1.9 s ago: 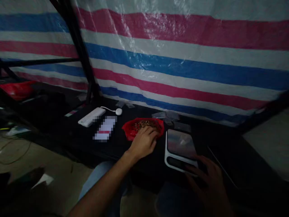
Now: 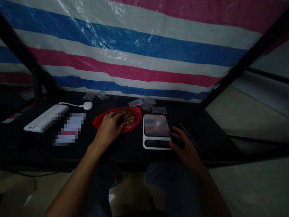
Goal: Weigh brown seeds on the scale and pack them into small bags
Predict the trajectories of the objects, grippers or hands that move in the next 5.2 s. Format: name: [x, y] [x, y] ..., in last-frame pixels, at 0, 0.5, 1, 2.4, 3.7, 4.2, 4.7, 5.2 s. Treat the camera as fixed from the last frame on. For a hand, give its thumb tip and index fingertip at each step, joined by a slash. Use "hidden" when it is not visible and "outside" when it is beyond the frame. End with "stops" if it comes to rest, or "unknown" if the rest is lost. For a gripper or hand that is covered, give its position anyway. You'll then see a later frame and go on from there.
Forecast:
left hand: [124, 121]/[124, 113] [124, 118]/[123, 113] [124, 121]/[124, 114] [120, 121]/[124, 116] [135, 123]/[136, 121] [145, 129]/[147, 132] [149, 117]/[151, 116] [143, 113]/[145, 111]
right hand: [170, 140]/[172, 127] [166, 139]/[163, 124] [165, 139]/[163, 119] [127, 114]/[121, 115] [154, 119]/[151, 120] [153, 121]/[150, 121] [152, 119]/[149, 117] [161, 125]/[159, 128]

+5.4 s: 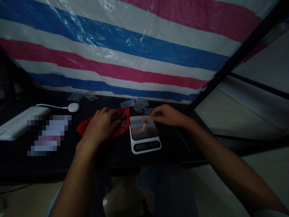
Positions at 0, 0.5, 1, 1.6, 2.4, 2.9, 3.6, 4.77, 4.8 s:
left hand: [118, 119]/[119, 113] [116, 125]/[118, 120] [111, 122]/[116, 119] [119, 120]/[124, 115] [141, 121]/[147, 119] [144, 118]/[149, 114] [145, 119]/[152, 117] [141, 118]/[145, 117] [141, 117]/[145, 117]
right hand: [152, 119]/[149, 120] [119, 124]/[118, 123] [121, 118]/[118, 119] [147, 120]/[144, 122] [148, 118]/[144, 120] [151, 117]/[148, 117] [154, 121]/[152, 122] [149, 121]/[146, 122] [148, 121]/[145, 121]

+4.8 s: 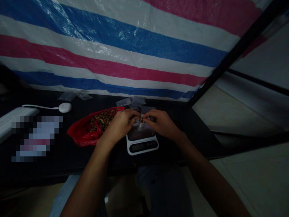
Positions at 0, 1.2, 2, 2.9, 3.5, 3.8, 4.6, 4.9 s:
left hand: [137, 117]/[141, 116] [132, 122]/[135, 125] [136, 116]/[139, 119] unknown
right hand: [144, 120]/[141, 121] [147, 117]/[144, 117] [141, 118]/[139, 113] [141, 112]/[139, 115] [145, 112]/[144, 112] [144, 117]/[142, 118] [147, 121]/[145, 122] [134, 164]/[135, 159]

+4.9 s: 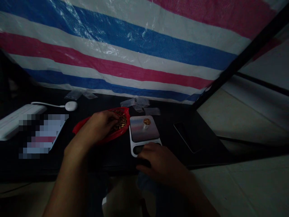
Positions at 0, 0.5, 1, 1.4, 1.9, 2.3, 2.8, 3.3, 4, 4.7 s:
small clear plastic bag: [152, 112] [152, 112] [151, 111] [152, 108] [135, 116] [134, 123] [136, 122] [135, 122] [127, 114] [132, 119]
left hand: [116, 120]/[120, 121] [118, 118]/[121, 118] [115, 116]/[118, 116] [119, 116]/[121, 115] [142, 122]/[139, 105] [138, 127]/[138, 118] [143, 127]/[141, 119] [143, 126]/[142, 116] [135, 116]/[132, 109] [139, 123]/[137, 111]
right hand: [138, 167]/[139, 162] [140, 153]/[138, 154] [150, 108]/[149, 107] [158, 110]/[157, 112] [139, 119]/[140, 123] [148, 128]/[147, 116] [147, 125]/[143, 117] [146, 121]/[140, 114] [146, 128]/[144, 120] [146, 114]/[144, 113]

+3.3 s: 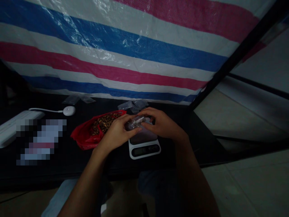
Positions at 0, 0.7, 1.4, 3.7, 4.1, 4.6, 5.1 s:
small clear plastic bag: [132, 124] [125, 117] [130, 122] [154, 115] stops
left hand: [140, 128]/[139, 118] [132, 119]/[129, 112] [136, 126]/[134, 113] [108, 133]/[110, 128] [105, 130]/[109, 126] [113, 130]/[119, 124] [113, 130]/[118, 124]
right hand: [143, 123]/[136, 116] [143, 130]/[141, 122] [143, 116]/[141, 116] [116, 129]/[111, 128] [116, 123]/[112, 124] [141, 120]/[138, 122] [144, 125]/[139, 124]

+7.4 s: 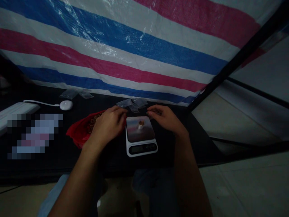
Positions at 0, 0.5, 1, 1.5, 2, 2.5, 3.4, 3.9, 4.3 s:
left hand: [126, 115]/[128, 112] [115, 128]/[116, 122] [107, 130]/[112, 125] [107, 129]/[111, 127] [105, 126]/[108, 125] [106, 130]/[112, 129] [107, 129]/[111, 131] [109, 134]/[115, 130] [107, 133]/[113, 124]
right hand: [149, 113]/[146, 111] [124, 121]/[117, 122] [108, 133]/[107, 130] [113, 129]/[110, 131] [137, 119]/[134, 118] [141, 123]/[139, 121] [145, 116]/[140, 116] [145, 116]/[140, 115] [108, 132]/[107, 131]

